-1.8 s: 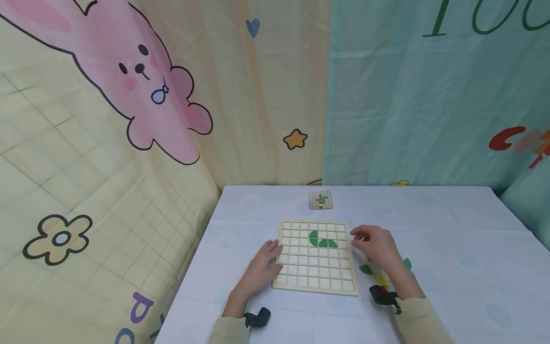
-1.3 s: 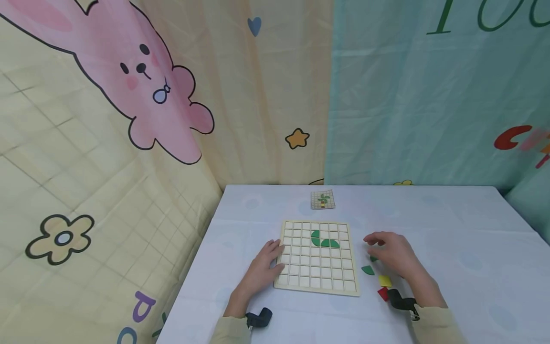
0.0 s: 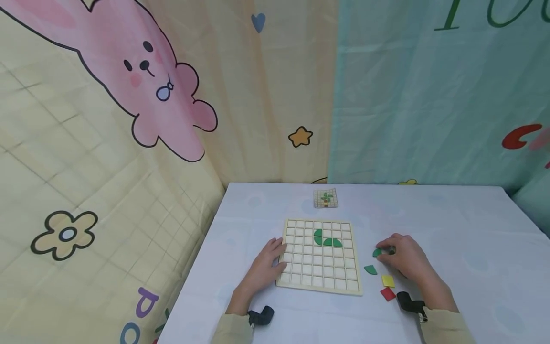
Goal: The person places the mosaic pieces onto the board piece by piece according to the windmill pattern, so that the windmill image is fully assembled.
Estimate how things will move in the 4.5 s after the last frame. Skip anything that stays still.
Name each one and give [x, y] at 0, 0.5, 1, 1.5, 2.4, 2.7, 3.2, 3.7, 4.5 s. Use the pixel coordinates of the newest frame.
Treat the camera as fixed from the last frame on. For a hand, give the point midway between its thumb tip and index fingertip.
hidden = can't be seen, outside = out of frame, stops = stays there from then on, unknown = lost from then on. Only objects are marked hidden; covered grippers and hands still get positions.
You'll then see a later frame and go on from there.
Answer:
green quarter-circle tile: [378, 253] [378, 252] [379, 250] [376, 250] [371, 246] [367, 246] [360, 243] [351, 244] [333, 243]
right hand: [377, 256] [377, 255] [379, 253] [376, 251] [372, 248] [369, 246] [362, 244] [351, 243] [334, 243]

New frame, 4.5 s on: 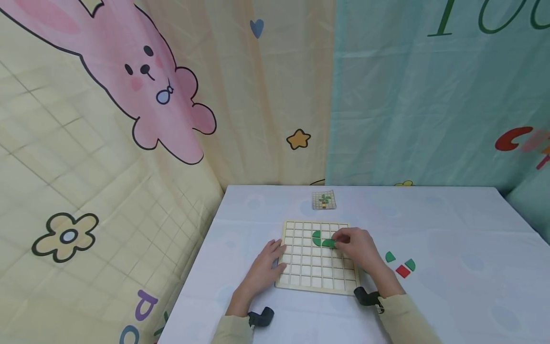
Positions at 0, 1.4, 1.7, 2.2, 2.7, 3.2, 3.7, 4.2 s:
green quarter-circle tile: [332, 244] [315, 251] stops
right hand: [333, 243] [315, 250] [313, 250] [314, 250] [322, 247] [336, 245] [354, 245] [372, 247]

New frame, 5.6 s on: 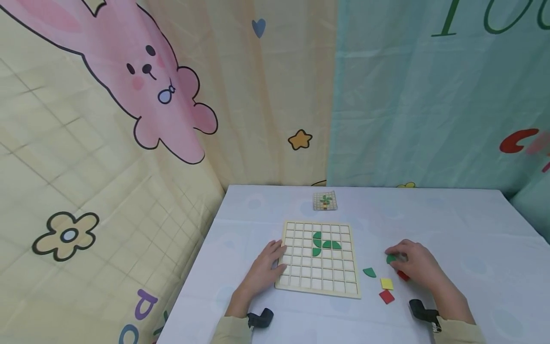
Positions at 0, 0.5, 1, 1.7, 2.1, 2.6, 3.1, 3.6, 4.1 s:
green quarter-circle tile: [392, 258] [391, 259] [392, 259] [389, 260] [387, 256] [384, 248] [372, 249] [363, 245] [353, 243]
right hand: [388, 262] [389, 263] [390, 263] [389, 263] [388, 260] [385, 251] [372, 248] [362, 246] [352, 240]

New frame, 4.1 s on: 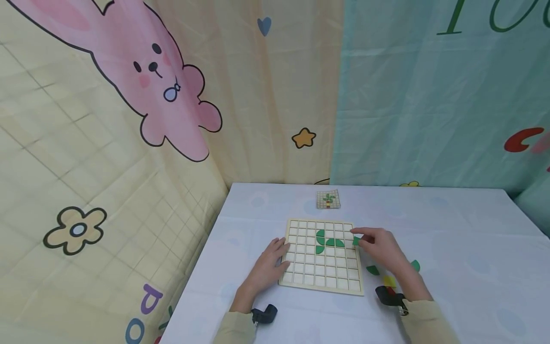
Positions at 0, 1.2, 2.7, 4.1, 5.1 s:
green quarter-circle tile: [357, 241] [332, 241] [311, 247] stops
right hand: [355, 238] [333, 242] [311, 247] [319, 244] [348, 245]

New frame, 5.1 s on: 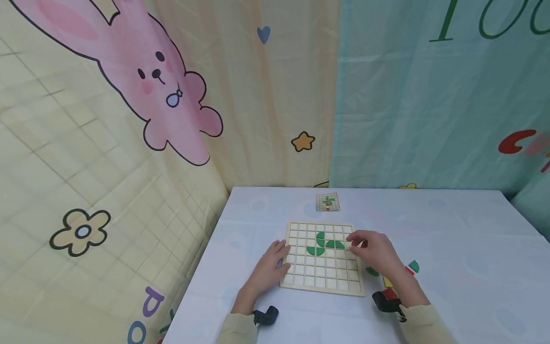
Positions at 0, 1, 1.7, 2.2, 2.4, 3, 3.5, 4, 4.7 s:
green quarter-circle tile: [372, 271] [372, 271] [371, 269] [371, 268] [370, 267] [373, 260] [372, 256] [366, 256] [351, 253]
right hand: [348, 246] [368, 270] [369, 273] [369, 274] [368, 273] [367, 261] [366, 262] [362, 260] [351, 254]

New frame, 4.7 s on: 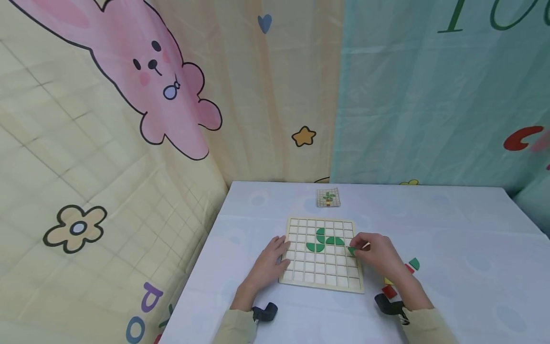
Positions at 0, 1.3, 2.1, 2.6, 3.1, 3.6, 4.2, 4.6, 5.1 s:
green quarter-circle tile: [352, 250] [334, 248] [330, 248] stops
right hand: [351, 252] [333, 248] [329, 248] [328, 247] [339, 244] [356, 243] [376, 246] [390, 253] [405, 261]

